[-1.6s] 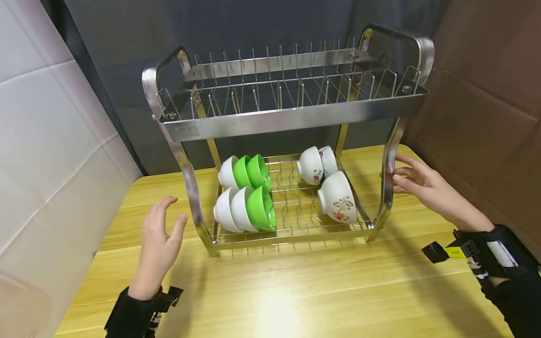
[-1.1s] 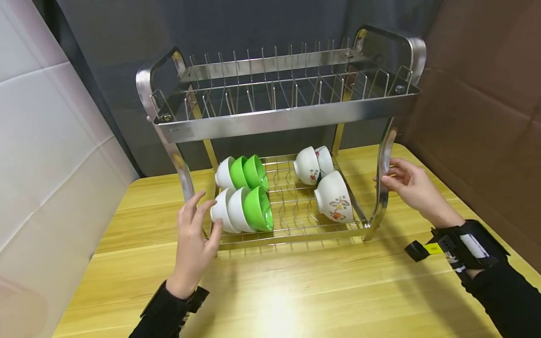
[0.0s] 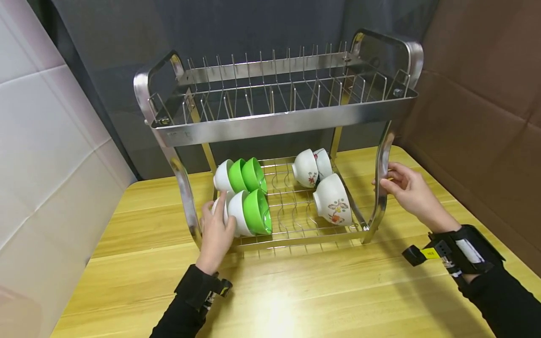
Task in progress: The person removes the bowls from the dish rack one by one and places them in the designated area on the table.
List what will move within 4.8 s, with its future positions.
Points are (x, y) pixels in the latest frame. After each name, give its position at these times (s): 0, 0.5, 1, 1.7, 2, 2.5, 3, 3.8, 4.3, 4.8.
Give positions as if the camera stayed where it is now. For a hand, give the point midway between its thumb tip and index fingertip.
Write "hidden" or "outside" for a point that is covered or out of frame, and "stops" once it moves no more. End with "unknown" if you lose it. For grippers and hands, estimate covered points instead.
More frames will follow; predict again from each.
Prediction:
white bowl: (221, 211) (222, 207) (223, 193) (202, 220) (169, 239) (150, 220) (168, 206) stops
left hand: (234, 204) (238, 204) (244, 196) (222, 230) (176, 245) (136, 212) (157, 203) (163, 203) (162, 208) (150, 200)

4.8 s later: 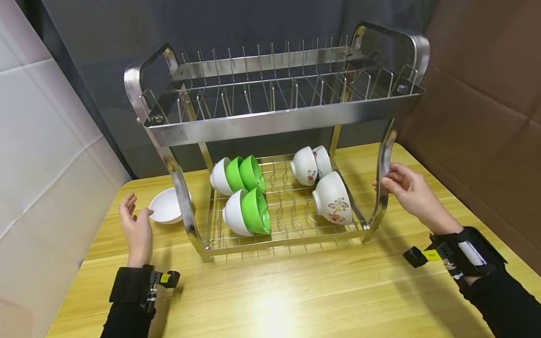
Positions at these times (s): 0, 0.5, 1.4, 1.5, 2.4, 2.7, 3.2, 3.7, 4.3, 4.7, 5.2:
white bowl: (234, 213) (234, 213) (238, 209) (238, 209) (231, 201) (225, 211) (181, 248) (147, 225) (159, 197) (162, 201) (165, 204)
left hand: (145, 201) (212, 202) (247, 208) (246, 208) (245, 208) (242, 220) (181, 256) (138, 226) (144, 193) (145, 200) (148, 206)

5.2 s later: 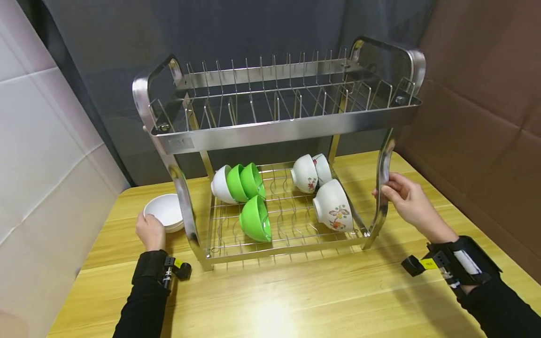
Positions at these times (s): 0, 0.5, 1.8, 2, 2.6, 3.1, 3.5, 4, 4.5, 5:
white bowl: (220, 185) (220, 185) (220, 185) (220, 185) (227, 179) (225, 177) (226, 177) (224, 169) (221, 158) (234, 172)
left hand: (149, 213) (150, 215) (240, 171) (241, 165) (232, 168) (229, 173) (230, 174) (230, 165) (232, 153) (244, 171)

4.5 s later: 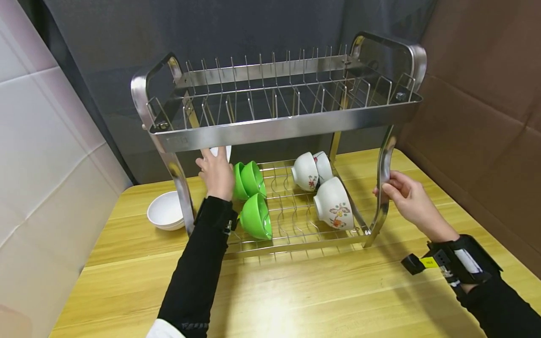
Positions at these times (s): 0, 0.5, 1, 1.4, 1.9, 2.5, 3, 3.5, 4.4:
white bowl: (221, 156) (233, 170) (216, 235) (163, 262) (148, 224) (162, 204) stops
left hand: (232, 152) (244, 169) (209, 224) (144, 249) (125, 217) (143, 207) (152, 209) (141, 201) (258, 201)

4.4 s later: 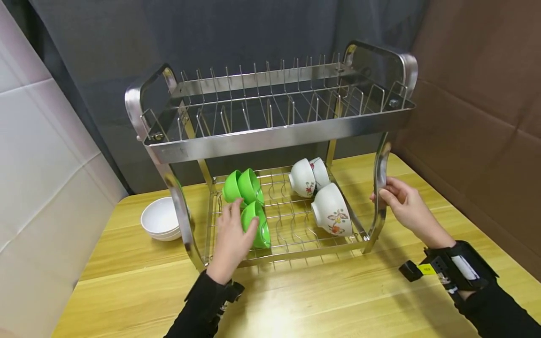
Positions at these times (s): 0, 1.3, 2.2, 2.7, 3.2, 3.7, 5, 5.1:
green bowl: (255, 224) (249, 213) (179, 283) (156, 273) (165, 268) hidden (166, 263) (166, 263)
left hand: (256, 208) (263, 210) (163, 273) (139, 271) (148, 269) unknown

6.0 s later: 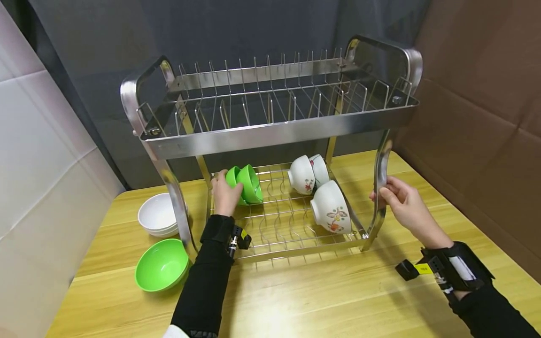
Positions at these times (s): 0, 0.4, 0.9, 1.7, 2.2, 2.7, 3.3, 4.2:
green bowl: (232, 182) (232, 179) (227, 175) (230, 221) (198, 275) (139, 269) (156, 254) (162, 258)
left hand: (238, 178) (240, 176) (239, 170) (237, 220) (188, 261) (120, 260) (135, 258) (149, 267)

